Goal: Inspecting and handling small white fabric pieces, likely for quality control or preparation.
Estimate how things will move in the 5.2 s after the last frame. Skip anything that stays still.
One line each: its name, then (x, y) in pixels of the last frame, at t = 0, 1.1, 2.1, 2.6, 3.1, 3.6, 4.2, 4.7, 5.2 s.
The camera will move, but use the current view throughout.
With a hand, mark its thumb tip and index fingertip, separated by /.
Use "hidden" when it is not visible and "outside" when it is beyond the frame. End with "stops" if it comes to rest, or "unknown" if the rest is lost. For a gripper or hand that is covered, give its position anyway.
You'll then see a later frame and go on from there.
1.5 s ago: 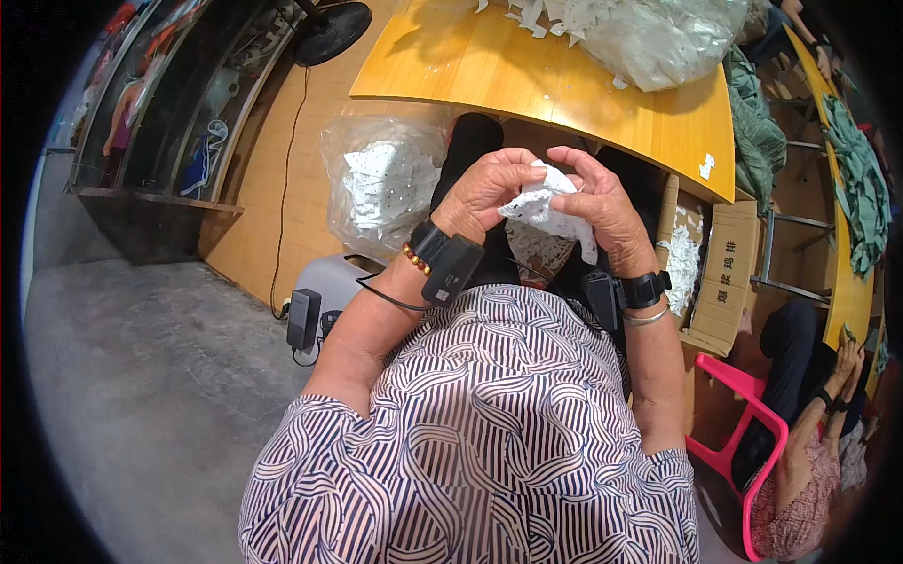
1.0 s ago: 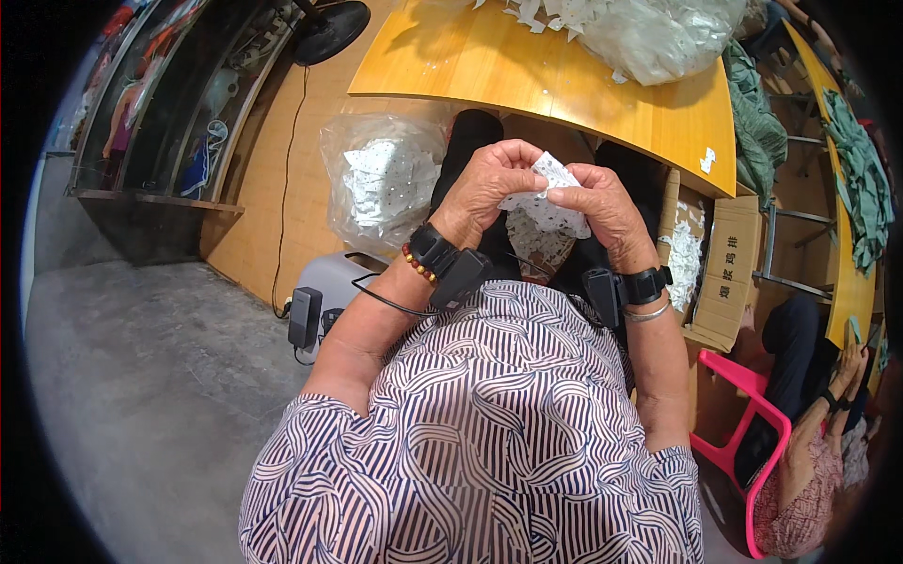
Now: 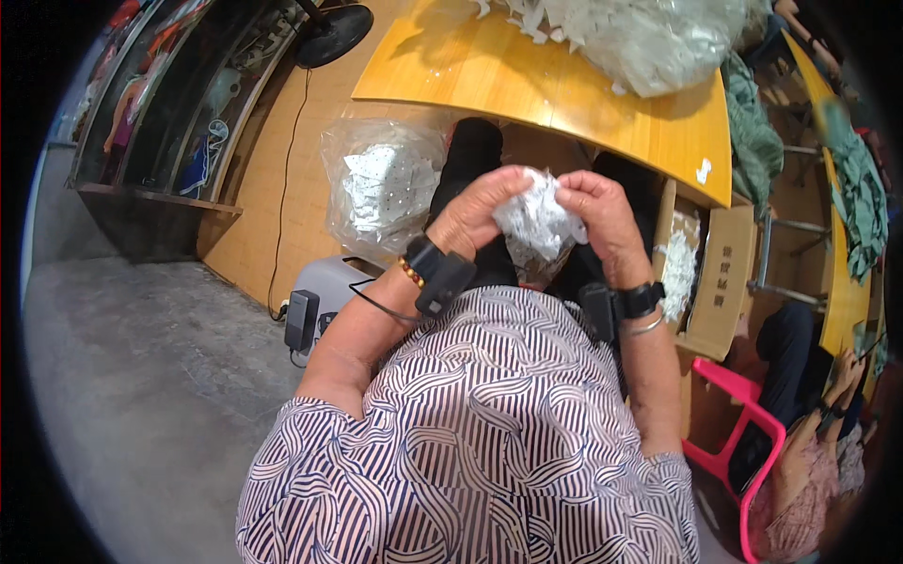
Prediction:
white speckled fabric piece: (538, 214) (514, 208) (542, 181) (522, 189) (522, 187) (412, 171) hidden hidden hidden
white speckled fabric piece: hidden hidden hidden hidden hidden hidden hidden (584, 33) (597, 98)
left hand: (526, 183)/(542, 179) (507, 160)/(525, 163) (496, 168)/(505, 156) (487, 163)/(494, 157) (477, 175)/(485, 171) (391, 165)/(394, 164) (393, 184)/(399, 181) (436, 152)/(448, 142) (543, 67)/(553, 60)
right hand: (558, 196)/(554, 191) (573, 203)/(576, 199) (598, 169)/(588, 162) (556, 190)/(555, 169) (549, 193)/(550, 171) (510, 184)/(506, 167) (553, 82)/(549, 74) (594, 45)/(602, 61) (610, 115)/(606, 114)

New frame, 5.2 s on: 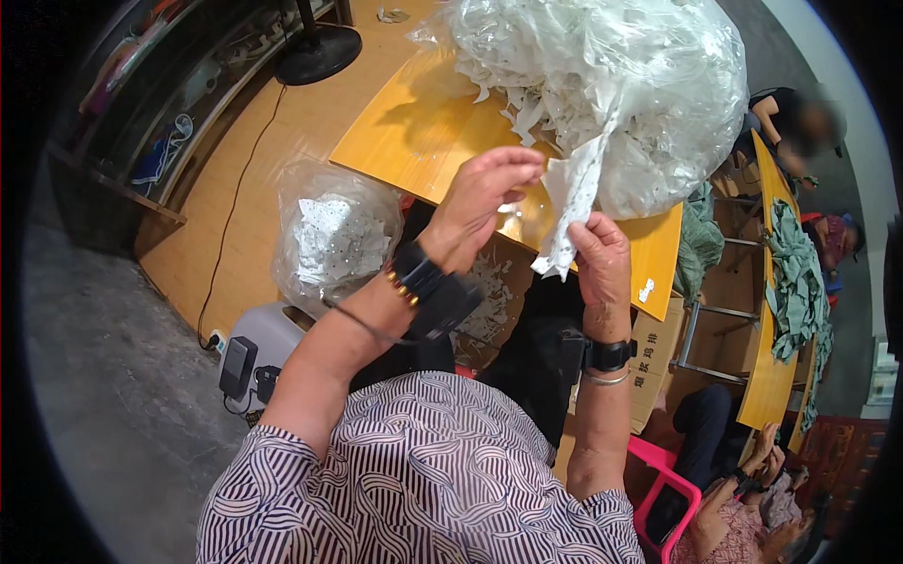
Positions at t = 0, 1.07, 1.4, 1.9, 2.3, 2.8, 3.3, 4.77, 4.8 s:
white speckled fabric piece: (570, 204) (538, 213) (543, 208) (532, 206) (536, 212) (541, 246) (524, 285) (507, 286) (516, 299)
left hand: (529, 167)/(538, 159) (589, 173)/(589, 163) (588, 161)/(590, 166) (580, 166)/(582, 168) (564, 133)/(574, 140) (498, 188)/(523, 192) (503, 261)/(512, 247) (467, 284)/(478, 266) (462, 290)/(471, 273)
right hand: (578, 224)/(574, 221) (601, 167)/(594, 166) (611, 167)/(601, 167) (581, 141)/(587, 147) (599, 201)/(596, 186) (563, 251)/(566, 237) (557, 276)/(554, 263) (548, 291)/(542, 281) (548, 295)/(542, 284)

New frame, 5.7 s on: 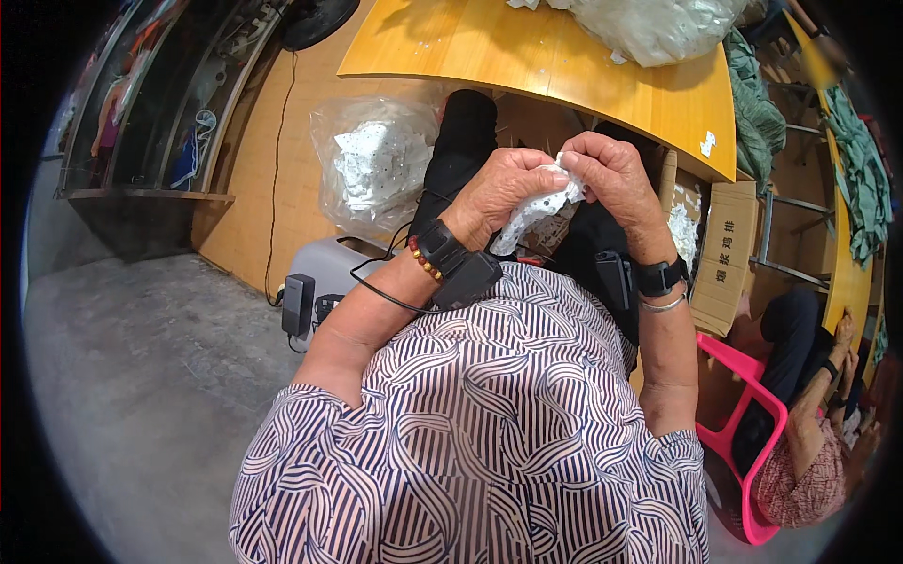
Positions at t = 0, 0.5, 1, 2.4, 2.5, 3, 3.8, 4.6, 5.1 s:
white speckled fabric piece: (540, 206) (533, 198) (524, 200) (364, 152) hidden hidden hidden hidden hidden
white speckled fabric piece: hidden hidden hidden outside outside (548, 114) (515, 184) (527, 170) (471, 153)
left hand: (562, 179)/(567, 181) (549, 166)/(556, 168) (550, 168)/(557, 167) (366, 165)/(367, 168) (372, 159)/(375, 158) (502, 142)/(529, 159) (495, 138)/(536, 151) (516, 161)/(536, 140) (460, 152)/(469, 123)
right hand: (568, 157)/(566, 166) (578, 145)/(568, 151) (568, 151)/(562, 159) (556, 1)/(562, 5) (552, 11)/(554, 19) (570, 138)/(570, 139) (538, 224)/(535, 217) (562, 160)/(560, 148) (537, 165)/(535, 157)

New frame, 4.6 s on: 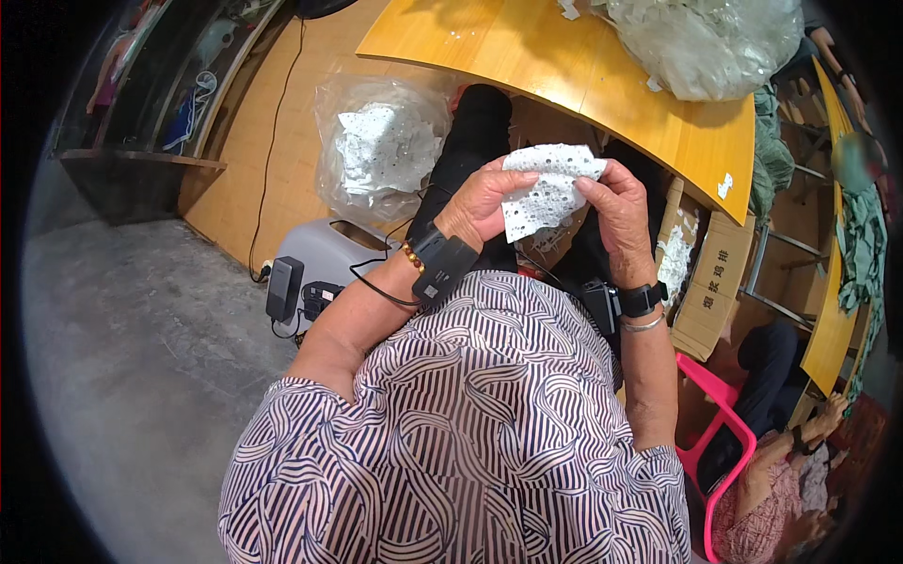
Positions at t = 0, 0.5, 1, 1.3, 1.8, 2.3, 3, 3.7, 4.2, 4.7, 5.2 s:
white speckled fabric piece: (546, 185) (489, 157) (428, 143) (447, 159) hidden hidden hidden hidden hidden hidden hidden
plain white fabric piece: hidden hidden hidden hidden hidden hidden outside (645, 85) (643, 61) (649, 68) (649, 69)
left hand: (538, 175)/(559, 155) (479, 155)/(490, 125) (424, 145)/(432, 120) (443, 161)/(453, 131) (389, 168)/(394, 174) (404, 142)/(416, 135) (435, 144)/(448, 133) (640, 51)/(664, 76) (643, 36)/(646, 27) (642, 40)/(646, 51) (656, 102)/(652, 98)
right hand: (583, 181)/(581, 168) (556, 181)/(555, 172) (565, 185)/(561, 178) (546, 178)/(542, 174) (568, 179)/(565, 173) (632, 45)/(629, 41) (626, 13)/(623, 22) (617, 148)/(609, 149) (660, 110)/(676, 87) (655, 105)/(646, 97) (661, 119)/(673, 95)

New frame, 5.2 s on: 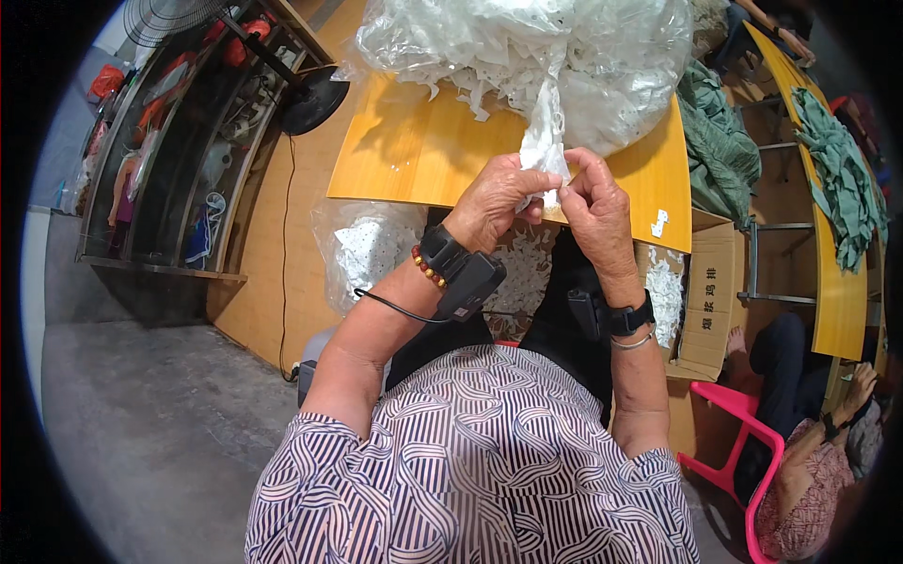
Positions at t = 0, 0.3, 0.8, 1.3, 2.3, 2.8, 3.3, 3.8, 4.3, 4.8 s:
plain white fabric piece: (545, 145) (543, 146) (537, 135) (524, 145) (545, 149) (577, 163) (571, 153) (545, 140) (546, 153) (514, 126)
left hand: (557, 175)/(557, 169) (557, 177)/(558, 167) (519, 134)/(541, 139) (481, 128)/(520, 121) (510, 146)/(529, 133) (590, 182)/(593, 174) (586, 173)/(589, 172) (557, 161)/(552, 148) (555, 180)/(553, 163) (534, 180)/(530, 148)
right hand: (567, 188)/(573, 160) (571, 190)/(568, 156) (547, 248)/(545, 231) (567, 152)/(562, 145) (556, 196)/(552, 200) (586, 213)/(580, 228) (591, 201)/(582, 207) (544, 271)/(542, 250) (564, 130)/(563, 125) (558, 230)/(552, 217)

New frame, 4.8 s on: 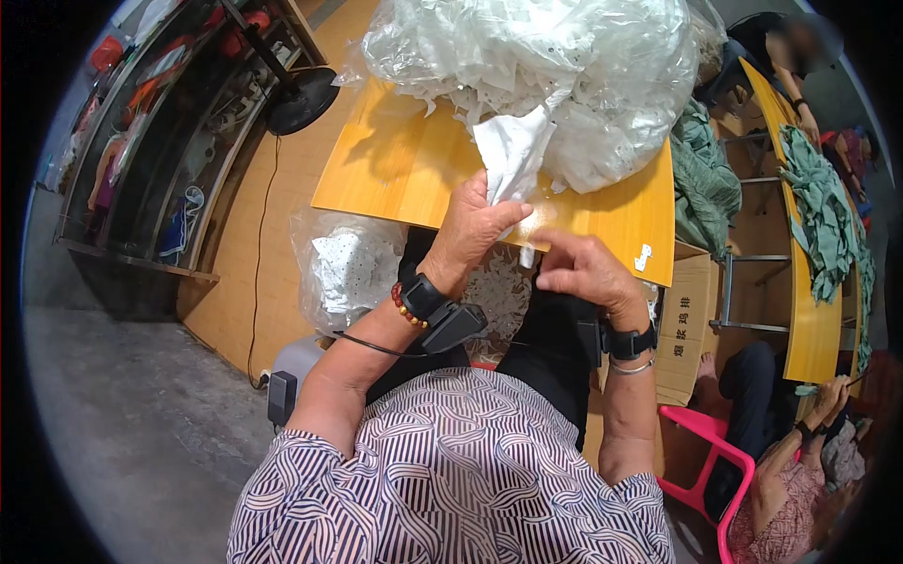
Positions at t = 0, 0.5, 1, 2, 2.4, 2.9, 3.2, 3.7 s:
plain white fabric piece: (512, 152) (543, 159) (539, 179) (525, 203) (508, 219) (491, 253) (456, 258) (346, 270)
left hand: (527, 209)/(525, 176) (530, 205)/(527, 170) (555, 131)/(556, 128) (518, 137)/(524, 131) (473, 160)/(485, 150) (459, 242)/(479, 237) (437, 252)/(440, 229) (337, 284)/(340, 282)
right hand: (546, 259)/(539, 246) (572, 107)/(568, 105) (566, 119)/(560, 120) (562, 175)/(558, 165) (534, 200)/(535, 195) (525, 234)/(521, 230) (496, 246)/(495, 237) (504, 224)/(501, 214)

